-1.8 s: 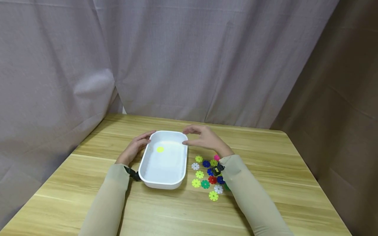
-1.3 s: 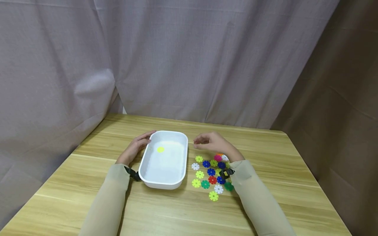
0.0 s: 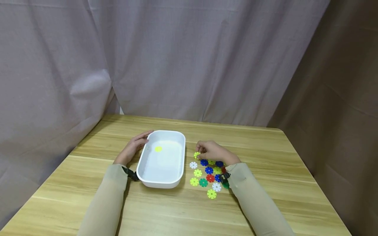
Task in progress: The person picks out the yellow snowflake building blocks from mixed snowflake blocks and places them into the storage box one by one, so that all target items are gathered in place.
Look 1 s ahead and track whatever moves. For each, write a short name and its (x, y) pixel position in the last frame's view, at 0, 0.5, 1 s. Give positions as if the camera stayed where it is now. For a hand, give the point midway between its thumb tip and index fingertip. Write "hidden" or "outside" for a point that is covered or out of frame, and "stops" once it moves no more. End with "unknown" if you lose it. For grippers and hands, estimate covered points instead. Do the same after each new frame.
right hand: (203, 154) (202, 154) (199, 147)

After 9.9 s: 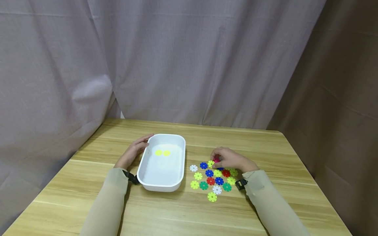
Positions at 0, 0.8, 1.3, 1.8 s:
yellow snowflake block: (211, 163) (209, 161) (210, 161) (204, 154)
right hand: (217, 164) (216, 160) (216, 160) (211, 152)

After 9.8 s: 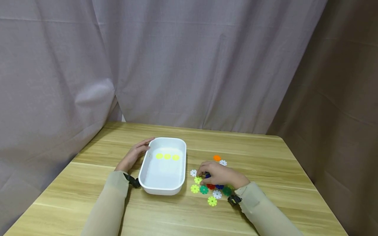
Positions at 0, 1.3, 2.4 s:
yellow snowflake block: (198, 180) (198, 181) (189, 159)
right hand: (204, 181) (206, 180) (196, 157)

